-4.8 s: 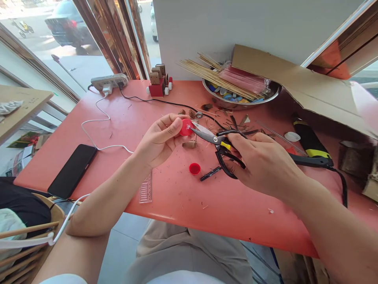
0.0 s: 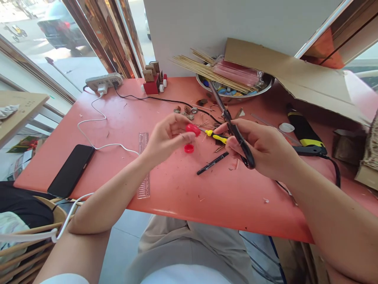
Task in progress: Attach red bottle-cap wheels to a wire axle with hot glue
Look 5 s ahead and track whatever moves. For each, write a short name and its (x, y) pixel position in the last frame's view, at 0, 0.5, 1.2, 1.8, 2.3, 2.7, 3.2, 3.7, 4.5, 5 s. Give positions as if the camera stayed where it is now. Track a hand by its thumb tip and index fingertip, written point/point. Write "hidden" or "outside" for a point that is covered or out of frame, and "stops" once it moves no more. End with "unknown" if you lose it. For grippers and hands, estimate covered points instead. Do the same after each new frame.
red bottle cap: (193, 130) (180, 113) (182, 119) (184, 117) (182, 117) (183, 120) (183, 119) (184, 120) (182, 118) (183, 116)
black-handled scissors: (233, 131) (214, 147) (211, 146) (211, 143) (210, 145) (213, 155) (212, 144) (214, 150) (214, 149) (214, 154)
left hand: (195, 136)/(188, 128) (168, 109)/(181, 105) (175, 109)/(184, 106) (179, 108)/(187, 104) (177, 104)/(187, 103) (179, 113)/(186, 108) (179, 114)/(183, 107) (183, 119)/(190, 111) (183, 117)/(193, 106) (182, 113)/(186, 110)
right hand: (215, 137)/(211, 141) (205, 146)/(210, 158) (204, 149)/(204, 150) (213, 146)/(210, 146) (211, 146)/(210, 148) (202, 153)/(209, 169) (210, 147)/(211, 153) (210, 150)/(209, 160) (208, 148)/(208, 157) (197, 154)/(198, 169)

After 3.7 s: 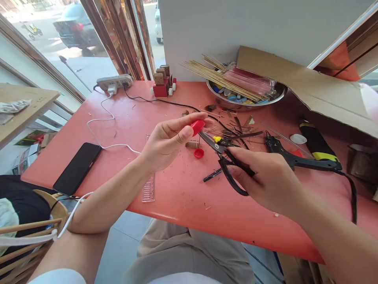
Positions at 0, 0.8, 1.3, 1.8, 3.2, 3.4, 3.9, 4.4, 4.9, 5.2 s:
red bottle cap: (197, 126) (196, 124) (194, 122) (193, 122) (193, 128) (197, 132) (210, 154) (224, 145) (221, 144) (223, 142)
black-handled scissors: (225, 159) (224, 157) (226, 163) (227, 161) (207, 184) (203, 181) (207, 187) stops
small cardboard frame with axle: (193, 144) (193, 144) (193, 144) (193, 144) (193, 144) (193, 144) (194, 144) (195, 144) (193, 142) (200, 140)
left hand: (198, 126)/(203, 118) (198, 124)/(206, 113) (194, 119)/(198, 116) (192, 119)/(193, 117) (199, 116)/(186, 125) (203, 124)/(191, 132) (220, 163)/(216, 147) (189, 137)/(196, 137) (191, 137)/(192, 148) (199, 139)/(199, 147)
right hand: (221, 159)/(217, 167) (217, 156)/(216, 164) (209, 162)/(206, 176) (217, 153)/(202, 177) (216, 189)/(214, 189) (206, 190)/(201, 181) (210, 159)/(218, 152) (212, 153)/(228, 144) (212, 151)/(223, 139) (229, 145)/(221, 133)

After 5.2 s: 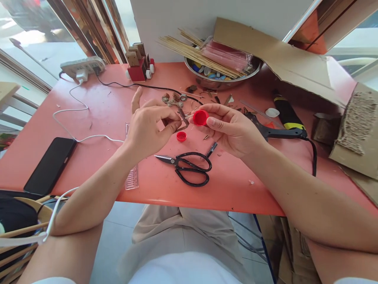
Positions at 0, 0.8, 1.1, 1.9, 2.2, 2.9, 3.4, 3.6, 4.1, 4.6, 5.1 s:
red bottle cap: (200, 118) (197, 127) (197, 129) (198, 127) (198, 127) (212, 123) (204, 126) (202, 126) (198, 127) (200, 128) (202, 127)
small cardboard frame with axle: (179, 121) (187, 129) (187, 129) (189, 129) (188, 136) (188, 133) (186, 133) (187, 135) (186, 133) stops
left hand: (178, 120)/(179, 128) (181, 129)/(181, 137) (182, 129)/(180, 137) (182, 130)/(182, 138) (183, 132)/(181, 142) (188, 128)/(186, 137) (180, 128)/(178, 140) (180, 128)/(180, 140) (182, 129)/(180, 142) (182, 130)/(180, 139) (182, 130)/(182, 139)
right hand: (203, 119)/(199, 111) (189, 135)/(191, 131) (193, 133)/(189, 136) (190, 134)/(191, 127) (194, 132)/(192, 120) (189, 124)/(200, 131) (199, 119)/(189, 120) (198, 122)/(187, 115) (200, 125)/(190, 121) (192, 134)/(194, 130) (195, 134)/(193, 126)

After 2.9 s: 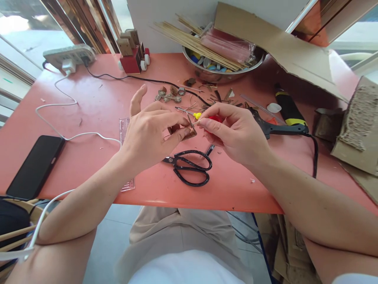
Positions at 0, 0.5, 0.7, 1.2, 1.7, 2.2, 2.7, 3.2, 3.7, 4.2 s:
red bottle cap: (214, 119) (205, 122) (203, 122) (199, 124) (201, 124) (204, 123) (203, 121) (203, 120) (202, 120) (167, 97)
small cardboard frame with axle: (187, 129) (185, 130) (186, 132) (186, 130) (185, 130) (185, 128) (184, 128) (183, 127) (183, 126) (156, 101)
black hot glue gun: (272, 128) (272, 128) (272, 128) (272, 128) (272, 128) (272, 128) (272, 128) (272, 128) (272, 128) (264, 127)
left hand: (187, 124)/(184, 134) (178, 125)/(176, 138) (178, 125)/(178, 137) (180, 126)/(178, 140) (180, 126)/(178, 136) (181, 126)/(180, 136) (180, 125)/(180, 135) (180, 124)/(179, 138) (180, 125)/(178, 134) (156, 99)/(153, 110)
right hand: (189, 120)/(200, 128) (199, 114)/(188, 116) (198, 118)/(186, 110) (202, 122)/(190, 116) (192, 131)/(194, 126) (196, 132)/(193, 122) (191, 132)/(196, 122) (192, 132)/(196, 120) (189, 134)/(192, 121) (286, 123)/(269, 122)

